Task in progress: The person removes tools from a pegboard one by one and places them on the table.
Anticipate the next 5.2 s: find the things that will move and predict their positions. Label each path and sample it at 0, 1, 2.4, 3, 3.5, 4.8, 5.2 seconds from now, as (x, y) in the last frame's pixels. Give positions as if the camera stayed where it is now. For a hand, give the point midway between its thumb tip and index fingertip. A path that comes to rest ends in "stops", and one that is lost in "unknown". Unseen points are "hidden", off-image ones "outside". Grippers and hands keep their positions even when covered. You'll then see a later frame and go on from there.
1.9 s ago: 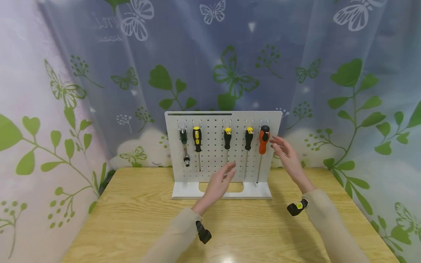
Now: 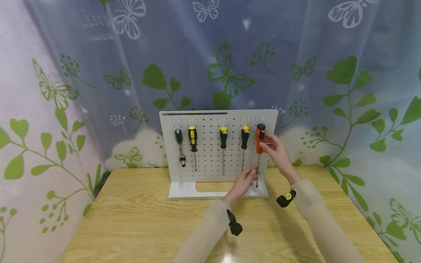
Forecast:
orange and black screwdriver: (260, 148) (263, 150) (264, 163) (262, 185) (260, 200) (259, 219) (259, 219)
left hand: (254, 167) (262, 175) (265, 195) (263, 213) (262, 229) (263, 242) (263, 243)
right hand: (259, 139) (262, 140) (263, 151) (260, 170) (258, 185) (258, 202) (256, 204)

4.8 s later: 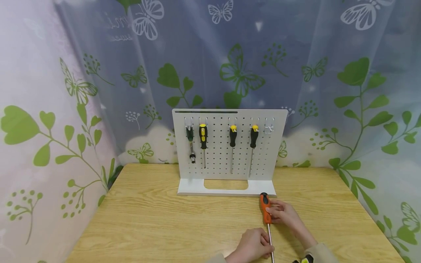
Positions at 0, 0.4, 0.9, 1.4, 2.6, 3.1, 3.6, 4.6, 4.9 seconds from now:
left hand: (269, 240) (269, 241) (269, 242) (269, 242) (258, 219) (253, 213) (248, 204) (243, 173) (243, 166)
right hand: (265, 201) (263, 203) (263, 204) (264, 204) (268, 205) (269, 205) (270, 205) (270, 173) (269, 156)

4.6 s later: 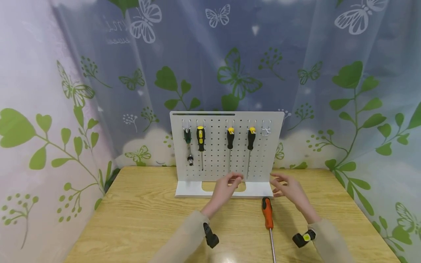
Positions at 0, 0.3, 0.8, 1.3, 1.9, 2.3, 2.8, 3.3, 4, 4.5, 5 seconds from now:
black screwdriver with yellow cap: (251, 147) (251, 147) (251, 147) (250, 147) (252, 149) (253, 151) (254, 153) (256, 153) (258, 156) (253, 170) (249, 187)
left hand: (240, 175) (240, 168) (241, 163) (245, 165) (250, 171) (251, 174) (253, 177) (257, 179) (258, 185) (254, 199) (249, 214)
right hand: (268, 175) (266, 158) (258, 143) (252, 141) (251, 141) (251, 143) (253, 144) (254, 144) (256, 147) (252, 158) (249, 173)

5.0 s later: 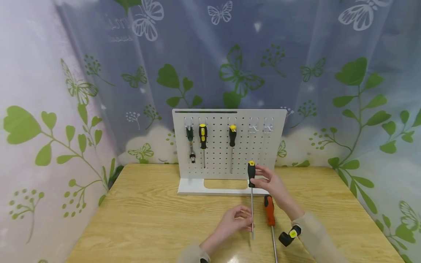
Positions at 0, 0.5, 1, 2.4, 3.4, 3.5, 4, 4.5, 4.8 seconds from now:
black screwdriver with yellow cap: (251, 185) (250, 199) (248, 210) (249, 217) stops
left hand: (251, 212) (249, 226) (249, 237) (250, 241) (248, 235) (247, 232) (239, 211) (230, 193) (227, 180)
right hand: (251, 171) (248, 183) (245, 193) (246, 200) (248, 197) (248, 195) (251, 181) (250, 170) (248, 160)

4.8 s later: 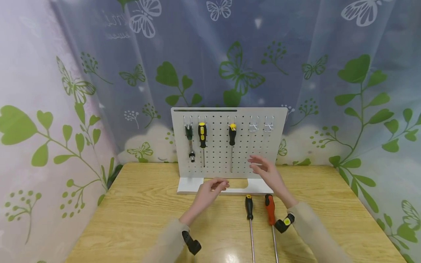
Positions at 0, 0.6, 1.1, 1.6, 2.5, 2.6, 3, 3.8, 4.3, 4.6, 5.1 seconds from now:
black screwdriver with yellow cap: (232, 143) (232, 143) (232, 143) (232, 145) (234, 148) (235, 149) (237, 151) (235, 165) (231, 177) (229, 186) (228, 199)
left hand: (227, 179) (225, 160) (227, 158) (230, 160) (235, 168) (235, 168) (238, 172) (237, 189) (232, 201) (230, 210) (228, 220)
right hand: (248, 159) (242, 141) (236, 138) (235, 138) (234, 139) (234, 139) (236, 140) (235, 151) (231, 162) (229, 170) (227, 182)

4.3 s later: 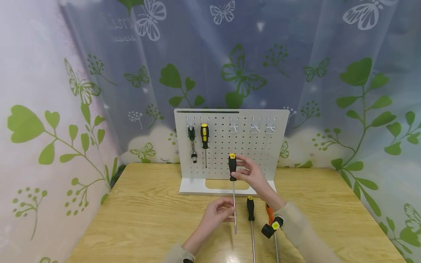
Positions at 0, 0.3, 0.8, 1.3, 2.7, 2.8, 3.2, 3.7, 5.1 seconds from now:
black screwdriver with yellow cap: (233, 178) (231, 187) (229, 199) (229, 208) (229, 216) stops
left hand: (234, 202) (231, 210) (229, 221) (228, 230) (228, 236) (228, 236) (229, 236) (227, 233) (200, 170)
right hand: (233, 163) (230, 171) (229, 183) (228, 191) (229, 199) (229, 200) (229, 200) (230, 197) (230, 161)

